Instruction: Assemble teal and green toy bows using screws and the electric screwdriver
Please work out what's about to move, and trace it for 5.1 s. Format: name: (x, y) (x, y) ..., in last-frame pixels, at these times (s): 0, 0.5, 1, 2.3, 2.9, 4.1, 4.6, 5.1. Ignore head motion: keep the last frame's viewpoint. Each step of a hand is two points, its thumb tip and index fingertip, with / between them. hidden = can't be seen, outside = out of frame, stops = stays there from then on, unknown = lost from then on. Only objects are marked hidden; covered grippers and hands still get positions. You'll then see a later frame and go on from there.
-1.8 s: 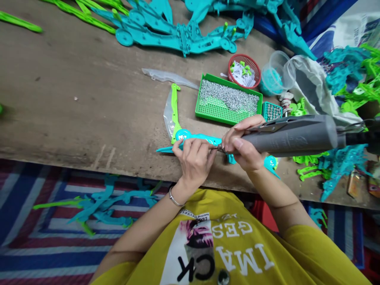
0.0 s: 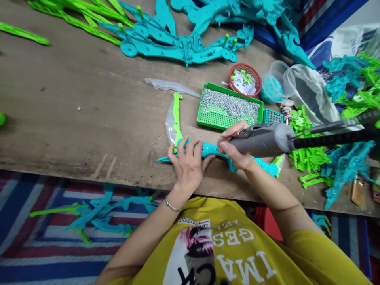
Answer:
teal and green toy bow: (232, 158) (233, 157) (234, 156) (229, 161) (238, 158) (256, 153) (240, 161) (215, 170)
grey electric screwdriver: (261, 141) (257, 120) (258, 85) hidden (283, 117) (290, 123) stops
left hand: (211, 154)/(204, 142) (208, 153)/(204, 141) (207, 157)/(190, 139) (204, 156)/(170, 136) (196, 160)/(196, 141) (204, 151)/(201, 132) (208, 154)/(206, 146) (184, 167)/(189, 159)
right hand: (219, 149)/(223, 136) (219, 143)/(223, 134) (229, 87)/(231, 86) unknown

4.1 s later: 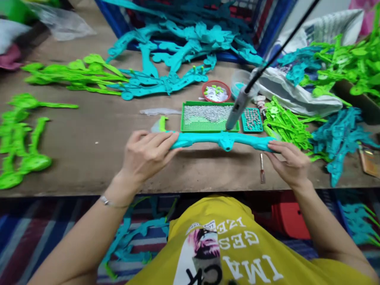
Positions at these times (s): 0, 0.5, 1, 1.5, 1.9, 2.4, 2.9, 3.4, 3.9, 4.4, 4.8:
teal and green toy bow: (226, 141) (221, 153) (204, 168) (199, 169) (193, 174) (186, 181) (193, 176) (197, 176) (202, 186) (209, 201) (208, 202)
cloth-wrapped hammer: (262, 109) (262, 109) (262, 109) (262, 109) (265, 110) (263, 102) (262, 107) (263, 108) (285, 108) (283, 185) (293, 195)
left hand: (181, 148)/(179, 136) (193, 154)/(191, 148) (175, 169)/(177, 161) (166, 168)/(167, 164) (167, 171)/(166, 167) (160, 177)/(161, 175) (165, 175)/(167, 171) (168, 178)/(168, 165) (176, 195)/(189, 179) (185, 213)/(196, 197) (185, 212)/(195, 196)
right hand: (265, 152)/(266, 146) (256, 171)/(260, 164) (276, 133)/(274, 132) (267, 125)/(270, 121) (266, 137)/(270, 134) (253, 122)/(247, 119) (261, 118)/(261, 117) (267, 118)/(270, 115) (283, 115)/(283, 118) (292, 198)/(285, 189) (296, 210)/(288, 192)

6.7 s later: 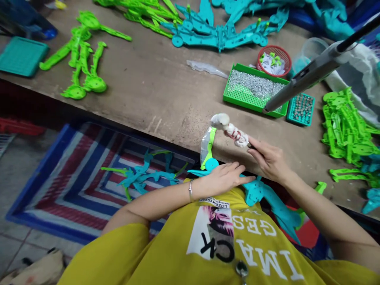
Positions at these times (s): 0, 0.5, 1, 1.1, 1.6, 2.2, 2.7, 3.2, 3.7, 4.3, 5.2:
teal and green toy bow: (254, 191) (251, 185) (245, 172) (233, 168) (226, 159) (223, 133) (216, 125) (217, 120) (232, 119) (231, 128) (239, 134)
cloth-wrapped hammer: (239, 138) (304, 127) (352, 120) (338, 109) (348, 114) stops
left hand: (240, 181)/(255, 178) (232, 176)/(240, 171) (219, 165)/(227, 161) (214, 162)/(227, 156) (198, 147)/(223, 137) (201, 127)/(215, 121) (250, 161)/(242, 156) (255, 155)/(248, 154) (198, 124)/(191, 126) (187, 103)/(191, 109) (193, 114)/(195, 120)

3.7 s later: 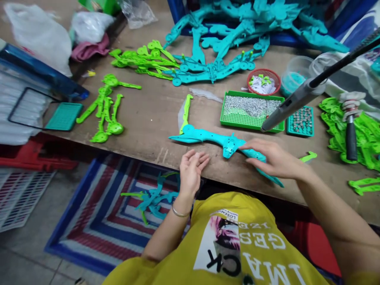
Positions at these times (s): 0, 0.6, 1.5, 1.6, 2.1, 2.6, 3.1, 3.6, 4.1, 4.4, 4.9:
teal and green toy bow: (230, 144) (231, 151) (240, 156) (242, 155) (241, 148) (244, 144) (237, 153) (236, 154) (247, 163) (250, 162) (243, 156)
left hand: (200, 152)/(195, 153) (188, 137)/(192, 139) (194, 145)/(198, 148) (193, 142)/(195, 146) (188, 133)/(194, 139) (197, 150)/(185, 139) (198, 151)/(199, 135) (207, 145)/(207, 140) (251, 168)/(251, 161) (252, 164)/(250, 158) (232, 160)/(233, 146)
right hand: (249, 160)/(239, 152) (202, 145)/(195, 128) (250, 150)/(244, 141) (273, 171)/(276, 156) (282, 172)/(282, 168) (292, 165)/(293, 161) (280, 178)/(283, 174) (270, 170)/(276, 154) (259, 170)/(259, 162) (258, 169)/(258, 160) (278, 154)/(273, 154)

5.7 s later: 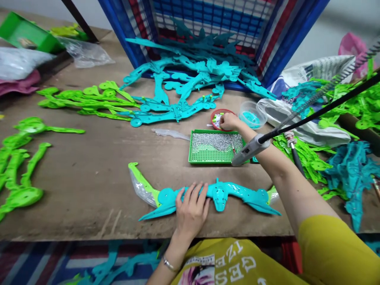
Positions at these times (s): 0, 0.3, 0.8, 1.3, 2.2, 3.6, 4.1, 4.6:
right hand: (222, 128)/(221, 127) (220, 119)/(220, 119) (230, 120)/(229, 120) (255, 148)/(251, 149) (246, 190)/(245, 191) outside (217, 230)/(214, 223) (251, 189)/(248, 178)

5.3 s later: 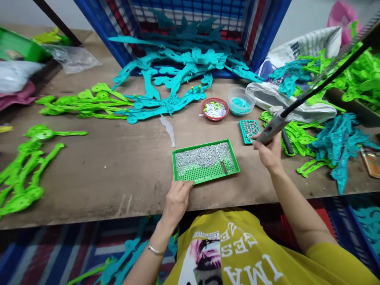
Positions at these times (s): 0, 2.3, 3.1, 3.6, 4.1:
grey electric screwdriver: (271, 130) (168, 126) (169, 123) (170, 122) (174, 122)
cloth-wrapped hammer: (285, 138) (282, 119) (225, 149) (243, 156) (200, 153)
left hand: (191, 178)/(195, 176) (182, 136)/(170, 135) (180, 135)/(167, 134) (181, 136)/(169, 133) (185, 136)/(172, 133)
right hand: (251, 140)/(262, 129) (285, 131)/(288, 124) (241, 153)/(235, 149) (259, 158)/(252, 155) (217, 156)/(211, 152)

